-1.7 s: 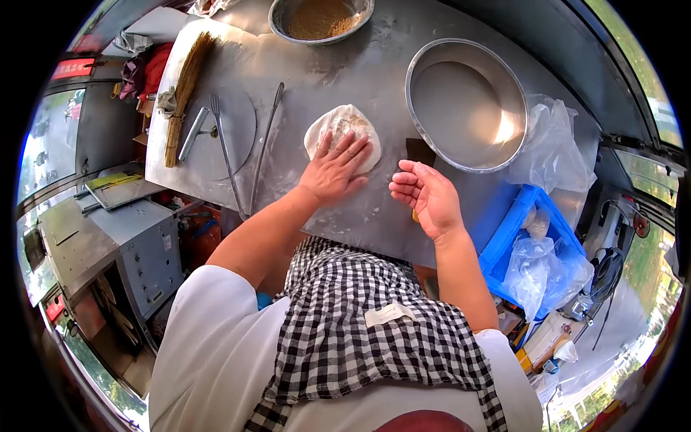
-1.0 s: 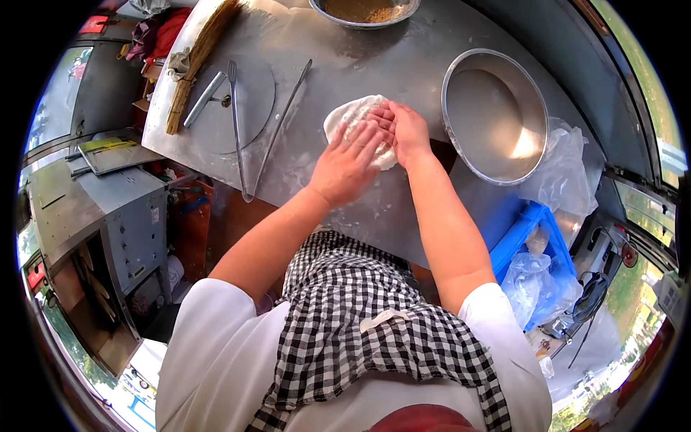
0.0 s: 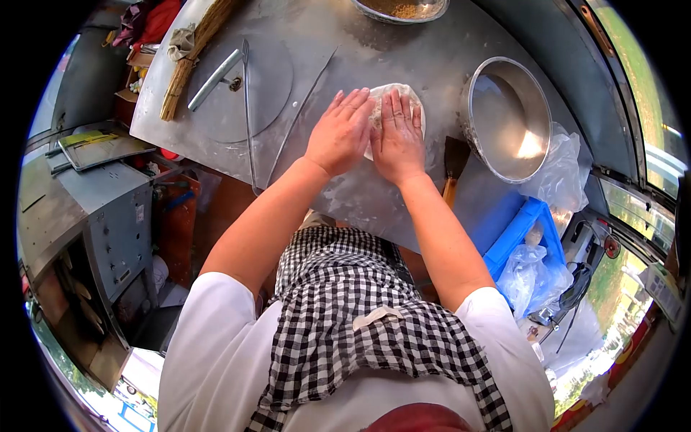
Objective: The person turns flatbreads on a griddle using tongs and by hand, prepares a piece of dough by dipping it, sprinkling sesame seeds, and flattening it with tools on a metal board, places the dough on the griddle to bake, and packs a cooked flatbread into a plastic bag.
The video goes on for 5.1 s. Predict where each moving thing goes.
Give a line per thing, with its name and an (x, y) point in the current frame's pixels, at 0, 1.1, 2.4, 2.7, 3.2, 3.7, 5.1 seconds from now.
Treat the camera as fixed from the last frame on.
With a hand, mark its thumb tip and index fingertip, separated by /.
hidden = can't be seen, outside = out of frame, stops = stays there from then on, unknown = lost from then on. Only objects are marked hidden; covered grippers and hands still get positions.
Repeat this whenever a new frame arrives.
round metal dough press with handle: (238, 84) (238, 84) (238, 84) (238, 84) (235, 85) (176, 148) (393, 119)
long metal tongs: (272, 123) (272, 123) (272, 123) (272, 123) (272, 123) (285, 54) (292, 49)
left hand: (366, 123)/(371, 101) (415, 170)/(421, 131) (363, 165)/(358, 122) (243, 106)/(222, 80) (217, 84)/(210, 77) (149, 158)/(142, 151) (401, 123)/(396, 109)
right hand: (370, 127)/(386, 95) (427, 157)/(438, 131) (375, 125)/(389, 93) (361, 122)/(376, 89) (288, 140)/(294, 129) (302, 54)/(307, 46) (458, 156)/(466, 140)

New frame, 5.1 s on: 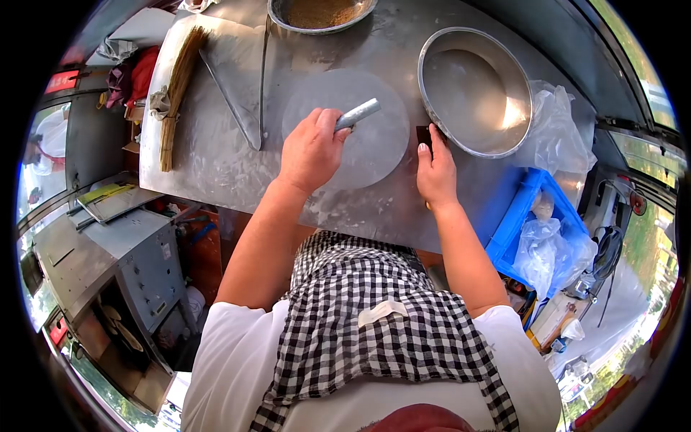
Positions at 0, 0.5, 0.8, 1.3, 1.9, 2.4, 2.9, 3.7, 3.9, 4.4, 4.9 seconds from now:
round metal dough press with handle: (345, 127) (355, 126) (355, 131) (355, 128) (355, 127) (353, 132) (355, 130) (304, 134) (207, 149) (207, 159) (208, 157)
left hand: (345, 131)/(338, 120) (340, 98)/(342, 82) (355, 118)/(351, 88) (354, 116)/(348, 87) (349, 116)/(345, 85) (359, 137)/(345, 96) (353, 140)/(344, 98) (285, 131)/(275, 128) (185, 152)/(178, 152) (196, 160)/(190, 160) (179, 152)/(164, 144)
right hand: (424, 145)/(432, 126) (373, 119)/(380, 93) (369, 122)/(377, 93) (366, 119)/(376, 90) (366, 116)/(375, 85) (366, 115)/(371, 86) (368, 119)/(372, 89) (397, 150)/(407, 119) (398, 144)/(410, 122) (385, 125)/(397, 121) (379, 119)/(382, 125)

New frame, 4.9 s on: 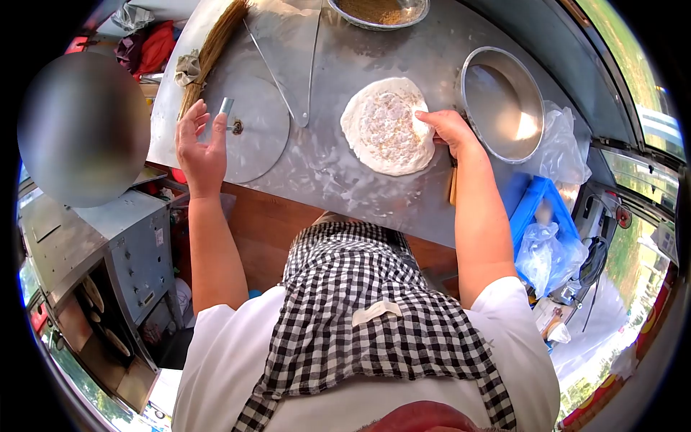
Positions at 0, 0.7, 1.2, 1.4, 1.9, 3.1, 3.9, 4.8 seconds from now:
flattened white dough round: (389, 126) (350, 152) (291, 218) (247, 241) (156, 344) (140, 388) (144, 382) (139, 374)
round pale golden flatbread: hidden hidden (116, 342) (116, 342) (116, 342) (121, 313) (127, 294) (130, 273)
left hand: (222, 114)/(203, 102) (336, 141)/(355, 135) (297, 185)/(305, 166) (243, 218)/(244, 192) (148, 322)/(144, 321) (134, 382)/(131, 381) (139, 383)/(138, 379) (134, 369)/(131, 368)
right hand: (419, 117)/(419, 123) (331, 198)/(341, 193) (308, 269)/(302, 253) (271, 307)/(258, 290) (189, 362)/(180, 353) (103, 325)/(99, 319) (108, 327)/(105, 320) (96, 317)/(96, 311)

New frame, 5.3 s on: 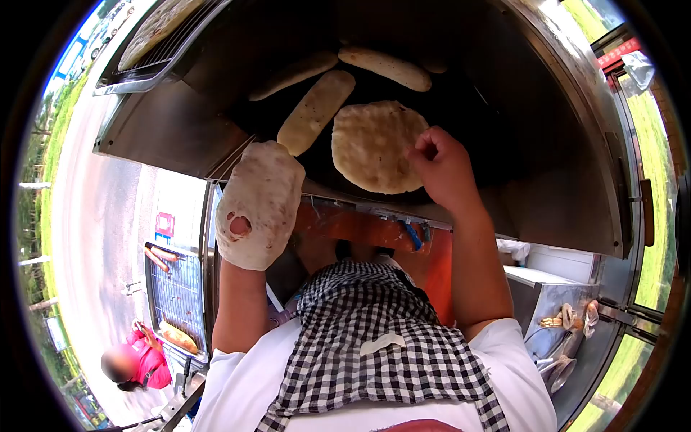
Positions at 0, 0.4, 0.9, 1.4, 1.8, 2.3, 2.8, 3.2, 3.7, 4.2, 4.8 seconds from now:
flattened white dough round: (260, 205) (277, 195) (280, 189) (301, 185) (281, 183) (267, 173) (253, 168) (240, 176) (223, 187) (199, 196) (176, 201)
left hand: (270, 190)/(265, 166) (302, 192)/(300, 157) (281, 171)/(296, 149) (286, 182)/(307, 148) (266, 160)/(287, 137) (289, 166)/(273, 134) (281, 167)/(269, 135) (270, 175)/(266, 143) (248, 180)/(250, 155) (218, 193)/(206, 165) (172, 183)/(183, 165)
right hand: (408, 153)/(419, 153) (451, 181)/(462, 183) (426, 238)/(439, 242) (400, 223)/(401, 229) (405, 220)/(404, 223) (401, 217)/(394, 223) (390, 217)/(383, 221) (383, 218)/(376, 222) (369, 221)/(364, 224) (353, 225)/(348, 228) (338, 224)/(334, 228)

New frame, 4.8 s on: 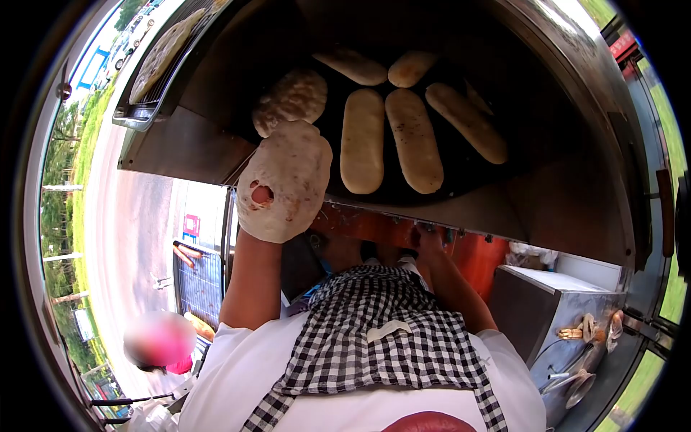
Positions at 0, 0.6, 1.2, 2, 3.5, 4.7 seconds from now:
flattened white dough round: (284, 181) (268, 186) (261, 185) (243, 185) (188, 224) (204, 207)
round browned flatbread: hidden (251, 89) (251, 89) (251, 89) (261, 118) (144, 71)
left hand: (284, 161)/(293, 144) (297, 187)/(283, 151) (288, 184)/(278, 149) (233, 162)/(245, 148) (177, 210)/(181, 197) (201, 194)/(203, 185)
right hand: (419, 221)/(414, 225) (410, 221)/(405, 227) (407, 221)/(402, 226) (399, 217)/(396, 221) (244, 153)/(244, 147) outside

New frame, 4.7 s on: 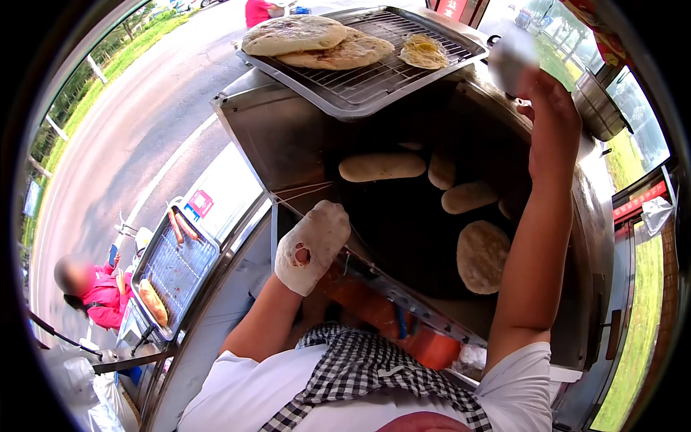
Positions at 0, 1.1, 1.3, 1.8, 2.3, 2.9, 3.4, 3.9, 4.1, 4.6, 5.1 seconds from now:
flattened white dough round: (312, 246) (444, 241) (455, 246) (473, 252) (484, 254) (497, 257) (506, 251) (507, 246) (505, 234) (513, 239) hidden
left hand: (318, 231)/(323, 223) (458, 252)/(471, 243) (472, 255)/(480, 243) (487, 274)/(500, 258) (483, 299)/(501, 278) (482, 277)/(494, 254) (500, 291)/(510, 266) (499, 292)/(510, 267) (508, 288)/(515, 265) (418, 249)/(416, 244) (358, 272)/(361, 262)
right hand: (526, 74)/(525, 67) (507, 302)/(510, 296) (495, 308)/(496, 301) (485, 314)/(485, 307) (470, 324)/(470, 318) (430, 327)/(428, 325) (433, 326)/(430, 324) (432, 324)/(429, 322) (429, 323)/(426, 318) (426, 327)/(422, 331) (408, 310)/(407, 313)

